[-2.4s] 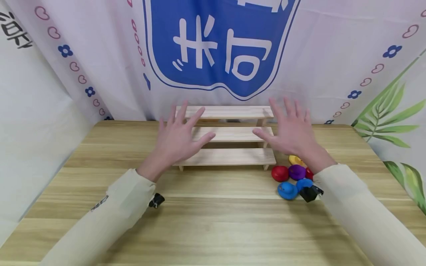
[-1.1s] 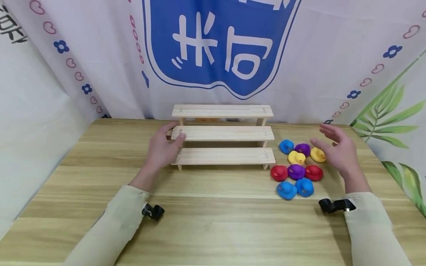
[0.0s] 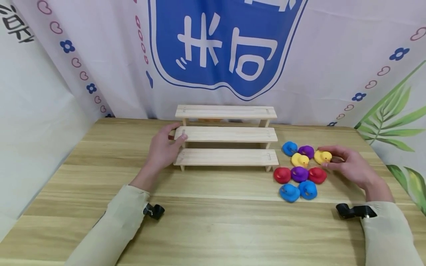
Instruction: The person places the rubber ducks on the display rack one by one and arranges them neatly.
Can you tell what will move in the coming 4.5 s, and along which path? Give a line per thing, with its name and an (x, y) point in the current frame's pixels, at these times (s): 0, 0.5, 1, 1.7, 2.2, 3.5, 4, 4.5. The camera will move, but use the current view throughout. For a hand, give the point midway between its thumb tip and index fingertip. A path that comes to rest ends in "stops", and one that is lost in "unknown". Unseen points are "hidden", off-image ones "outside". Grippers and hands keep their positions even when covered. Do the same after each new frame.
yellow rubber duck: (323, 157) (323, 155) (325, 148) (309, 135) (297, 133) (258, 121) (242, 117) (226, 113)
right hand: (312, 155) (314, 152) (317, 145) (303, 132) (291, 131) (252, 119) (234, 115) (218, 111)

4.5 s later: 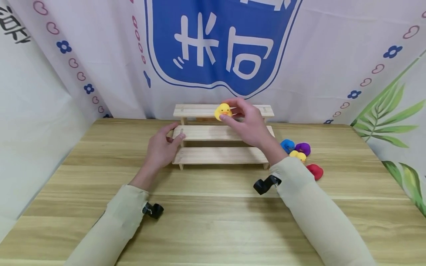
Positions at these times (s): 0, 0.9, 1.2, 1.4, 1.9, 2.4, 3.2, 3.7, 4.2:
yellow rubber duck: (223, 112) (203, 107) (199, 106) (198, 105) (195, 105) stops
right hand: (216, 110) (195, 104) (191, 103) (190, 102) (187, 102) (186, 104) (188, 106) (200, 106) (214, 110)

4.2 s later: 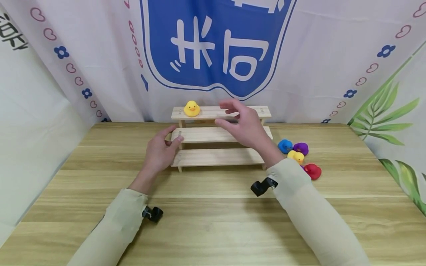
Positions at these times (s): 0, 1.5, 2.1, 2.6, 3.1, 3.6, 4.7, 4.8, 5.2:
blue rubber duck: (285, 146) (285, 146) (285, 146) (285, 146) (285, 146) (283, 146) (284, 137) (284, 135) (284, 128)
right hand: (212, 112) (260, 123) (272, 123) (279, 131) (279, 138) (277, 142) (278, 136) (279, 133) (280, 125)

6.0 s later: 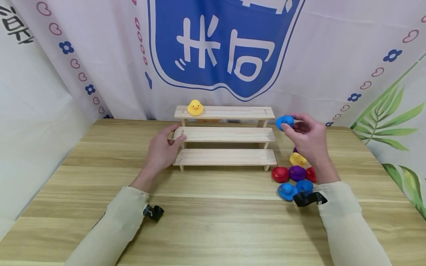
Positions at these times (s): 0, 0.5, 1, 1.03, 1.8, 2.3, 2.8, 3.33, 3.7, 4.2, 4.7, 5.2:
blue rubber duck: (285, 123) (279, 120) (270, 117) (269, 117) (244, 111) (234, 110) (230, 109) stops
right hand: (278, 120) (273, 119) (263, 116) (262, 116) (237, 109) (227, 107) (222, 107) (220, 106) (222, 107) (238, 109) (259, 118) (278, 124)

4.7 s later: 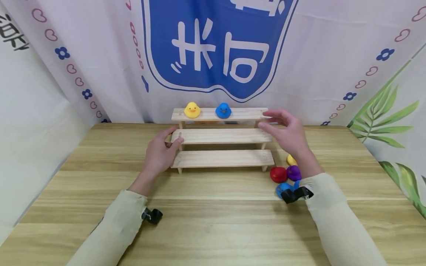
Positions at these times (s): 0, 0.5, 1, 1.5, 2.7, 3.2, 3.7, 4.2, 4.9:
purple rubber duck: (298, 150) (298, 150) (298, 150) (298, 150) (297, 146) (298, 142) (292, 131) (283, 129) (269, 122)
right hand: (255, 118) (274, 124) (287, 129) (295, 137) (290, 145) (290, 139) (284, 130) (275, 127) (263, 119)

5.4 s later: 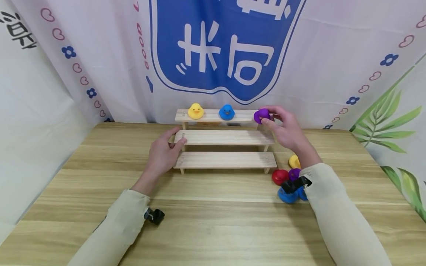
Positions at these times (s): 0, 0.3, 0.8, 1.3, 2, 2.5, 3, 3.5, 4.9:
right hand: (256, 115) (252, 116) (252, 113) (253, 110) (271, 115) (284, 129) (288, 146) (291, 158) (287, 153)

